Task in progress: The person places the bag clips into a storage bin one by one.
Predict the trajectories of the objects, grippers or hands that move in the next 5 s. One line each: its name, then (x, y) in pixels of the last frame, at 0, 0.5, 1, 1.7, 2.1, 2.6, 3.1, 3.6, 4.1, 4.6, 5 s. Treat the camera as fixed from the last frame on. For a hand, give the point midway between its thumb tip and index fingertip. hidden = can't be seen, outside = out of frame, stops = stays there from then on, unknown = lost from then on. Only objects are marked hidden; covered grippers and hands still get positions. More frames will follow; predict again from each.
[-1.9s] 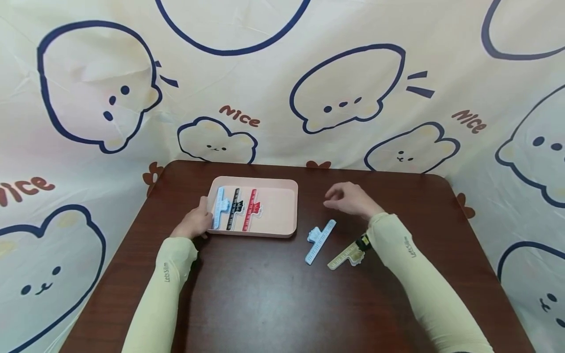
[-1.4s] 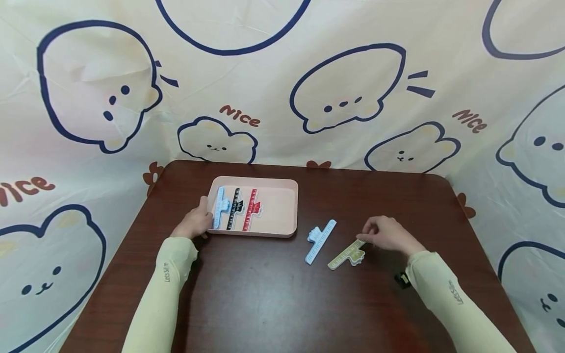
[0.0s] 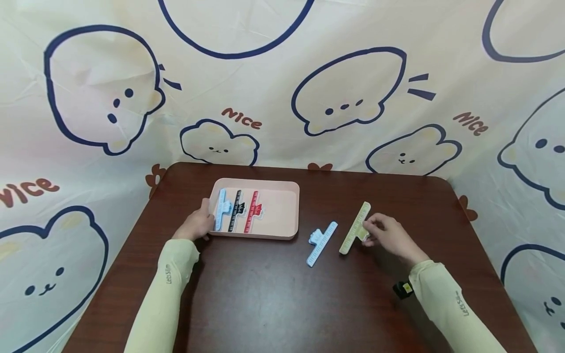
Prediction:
light green bag clip: (356, 228) (345, 219) (334, 214) (313, 204) (300, 201) (282, 200) (274, 202) (272, 204) (269, 209) stops
right hand: (358, 226) (346, 215) (336, 211) (314, 199) (300, 195) (282, 193) (275, 195) (273, 199) (270, 203) stops

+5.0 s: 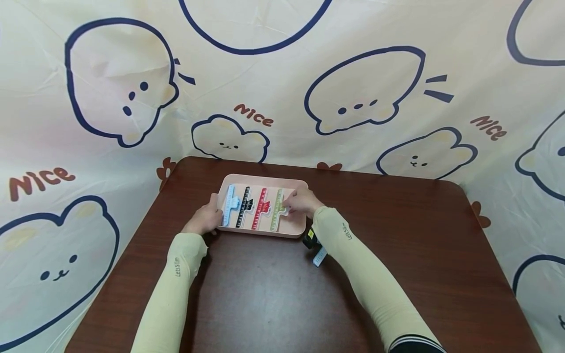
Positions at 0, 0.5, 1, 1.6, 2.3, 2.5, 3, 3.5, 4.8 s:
light blue bag clip: (320, 255) (320, 255) (320, 255) (320, 255) (320, 255) (335, 244) (338, 248) (341, 238) (348, 214)
right hand: (278, 205) (279, 208) (282, 203) (309, 203) (325, 223) (323, 223) (321, 236) (327, 232) (335, 203)

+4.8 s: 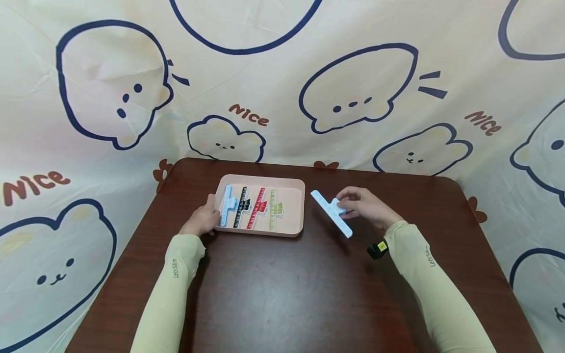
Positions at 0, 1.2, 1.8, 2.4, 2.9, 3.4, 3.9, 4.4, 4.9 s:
light blue bag clip: (332, 212) (312, 204) (302, 203) (295, 204) (293, 205) (293, 207) (291, 207) (291, 208) (290, 212)
right hand: (332, 202) (317, 202) (305, 202) (298, 202) stops

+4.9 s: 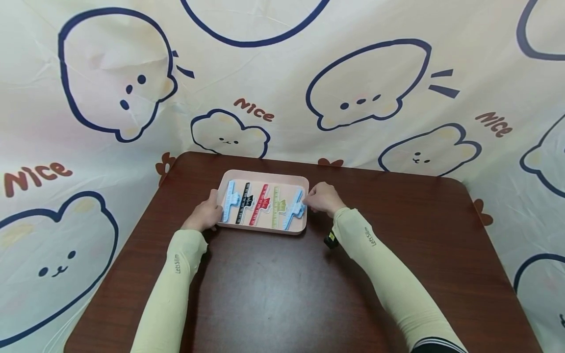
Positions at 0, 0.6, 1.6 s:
right hand: (301, 204) (302, 203) (315, 200)

